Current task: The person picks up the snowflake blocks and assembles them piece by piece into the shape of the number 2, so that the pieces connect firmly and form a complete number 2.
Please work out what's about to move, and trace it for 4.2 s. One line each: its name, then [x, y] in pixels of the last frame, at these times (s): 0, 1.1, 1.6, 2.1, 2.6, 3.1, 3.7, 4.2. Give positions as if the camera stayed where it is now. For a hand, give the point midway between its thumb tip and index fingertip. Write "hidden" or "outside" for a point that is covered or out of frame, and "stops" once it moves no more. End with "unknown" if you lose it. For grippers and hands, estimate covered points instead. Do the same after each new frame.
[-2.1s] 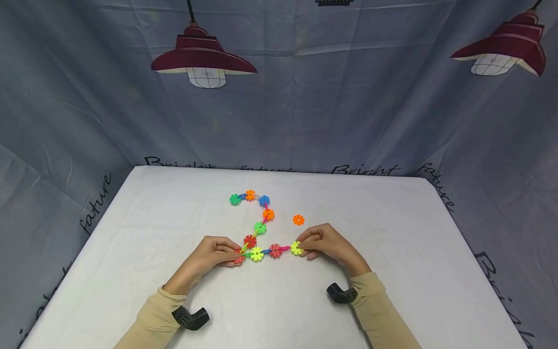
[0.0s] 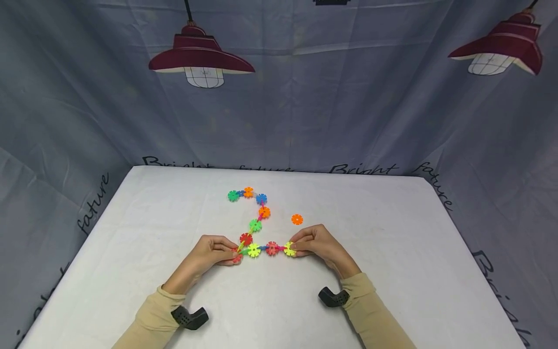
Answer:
orange snowflake block: [296, 219] [297, 222] [304, 243] [303, 244] [301, 245] [302, 245] [315, 248] [315, 248]
multicolored snowflake block number 2: [255, 226] [259, 228] [259, 228] [259, 228] [258, 228] [260, 225] [274, 225] [275, 224]
left hand: [242, 253] [243, 253] [244, 254] [244, 253] [243, 254] [245, 250] [261, 244] [300, 248]
right hand: [296, 246] [303, 224] [310, 244] [308, 247] [305, 248] [307, 248] [320, 253] [319, 252]

